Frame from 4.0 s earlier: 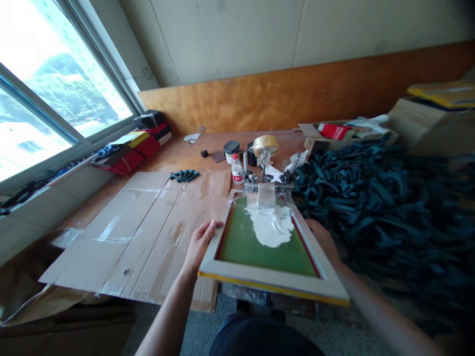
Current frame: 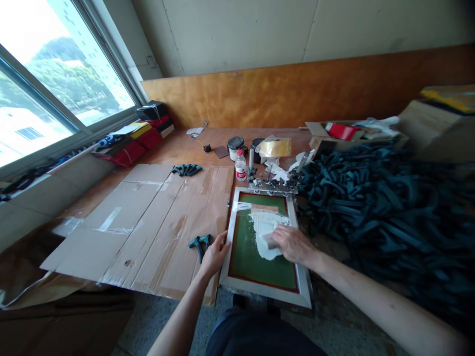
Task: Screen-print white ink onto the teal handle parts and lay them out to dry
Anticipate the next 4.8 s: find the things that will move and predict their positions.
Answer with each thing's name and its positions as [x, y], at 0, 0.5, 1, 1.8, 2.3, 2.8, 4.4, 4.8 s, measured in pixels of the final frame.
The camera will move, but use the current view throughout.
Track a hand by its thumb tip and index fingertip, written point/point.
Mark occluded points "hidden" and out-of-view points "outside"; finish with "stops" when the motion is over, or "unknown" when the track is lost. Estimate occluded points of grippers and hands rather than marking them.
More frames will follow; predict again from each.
yellow-edged screen printing frame: [263, 244] [264, 244] [284, 196] [286, 175] [286, 175] [269, 243] [290, 175] [290, 177]
small ink squeegee: [272, 239] [283, 243] [275, 209] stops
teal handle part: hidden hidden [281, 244] [228, 252] [195, 257] stops
teal handle part: hidden hidden hidden hidden [274, 242] hidden [275, 241] [251, 255]
left hand: [229, 242]/[228, 234] [230, 241]/[227, 233] [214, 181]/[227, 187] unknown

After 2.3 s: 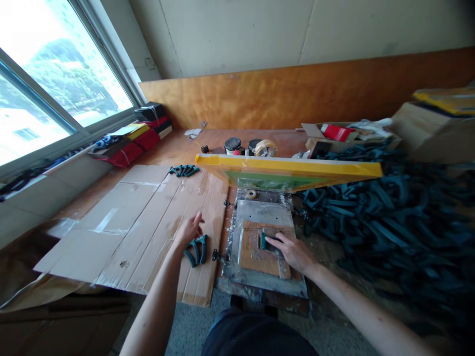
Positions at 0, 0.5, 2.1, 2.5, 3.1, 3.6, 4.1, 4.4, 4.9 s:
yellow-edged screen printing frame: [282, 175] [263, 241] [280, 174] [279, 176] [279, 176] [279, 176] [279, 176] [279, 176] [260, 244]
teal handle part: [268, 241] hidden [270, 240] [244, 254] [209, 260] [183, 264] stops
teal handle part: hidden hidden hidden hidden hidden [316, 248] [314, 239] [267, 242] hidden
left hand: [201, 213]/[204, 222] [215, 225]/[222, 224] [207, 172]/[222, 178] [247, 251]/[255, 258] unknown

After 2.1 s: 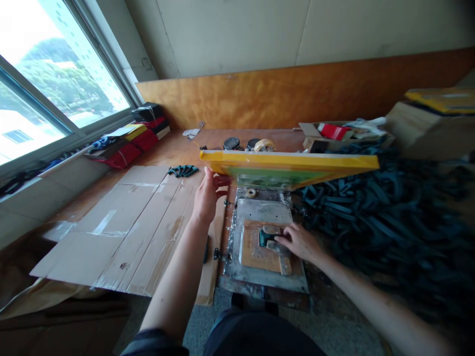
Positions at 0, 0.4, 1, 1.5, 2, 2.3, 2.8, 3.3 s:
yellow-edged screen printing frame: [281, 171] [280, 172] [280, 172] [280, 172] [280, 172] [280, 173] [261, 241] [259, 241]
small ink squeegee: [266, 202] [266, 202] [266, 202] [266, 202] [266, 202] [266, 202] [266, 202] [274, 241]
teal handle part: [270, 237] [246, 251] [210, 258] [184, 263] stops
teal handle part: hidden hidden hidden [315, 244] [313, 236] [267, 239] hidden hidden
left hand: [208, 171]/[222, 177] [249, 248]/[256, 255] unknown
right hand: [281, 230]/[288, 234] [257, 249]/[252, 249] [326, 240]/[310, 233] [318, 248]/[317, 244] [311, 240]/[313, 225] [274, 243]/[262, 238] [280, 211]/[278, 198] [279, 244]/[275, 249]

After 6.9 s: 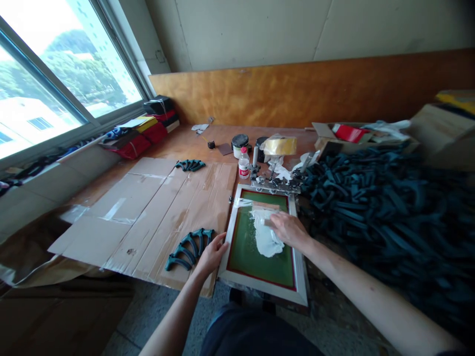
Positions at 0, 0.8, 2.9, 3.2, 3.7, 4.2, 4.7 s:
yellow-edged screen printing frame: [263, 241] hidden [276, 177] stops
small ink squeegee: [270, 222] [275, 206] hidden [280, 168] stops
teal handle part: [209, 235] [209, 235] [193, 176] [191, 180] stops
teal handle part: [201, 239] [201, 239] [188, 176] stops
teal handle part: [193, 244] [193, 244] [183, 175] stops
teal handle part: [186, 252] [186, 252] [178, 176] stops
teal handle part: [177, 262] [177, 262] [172, 178] stops
teal handle part: hidden hidden hidden hidden [245, 239] [223, 235] [203, 232]
right hand: [274, 227]/[273, 229] [274, 209]/[272, 193] unknown

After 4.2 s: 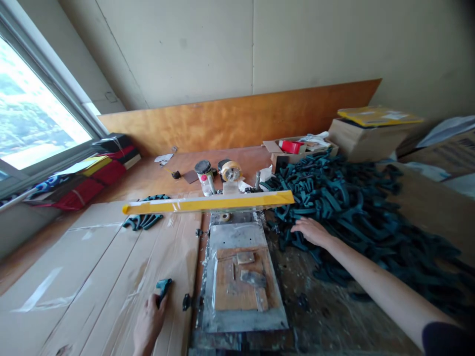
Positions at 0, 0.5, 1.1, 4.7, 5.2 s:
yellow-edged screen printing frame: [219, 203] [219, 203] [235, 216] [231, 275] [232, 272]
small ink squeegee: [231, 190] [231, 190] [231, 190] [231, 190] [230, 284]
teal handle part: [183, 283] [163, 286] hidden [137, 305] [137, 305]
teal handle part: hidden [251, 256] [231, 271] [119, 314] [119, 314]
right hand: [304, 230]/[294, 231] [263, 255]/[256, 249] [253, 265]/[243, 263] [262, 236]/[261, 231] [246, 276]/[246, 283]

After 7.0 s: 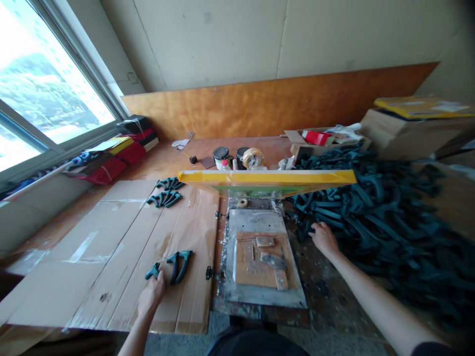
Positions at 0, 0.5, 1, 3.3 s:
yellow-edged screen printing frame: [264, 184] [264, 184] [260, 248] [283, 180]
teal handle part: [304, 230] [265, 250] hidden [147, 277]
right hand: [313, 230]/[310, 228] [269, 250]/[262, 245] unknown

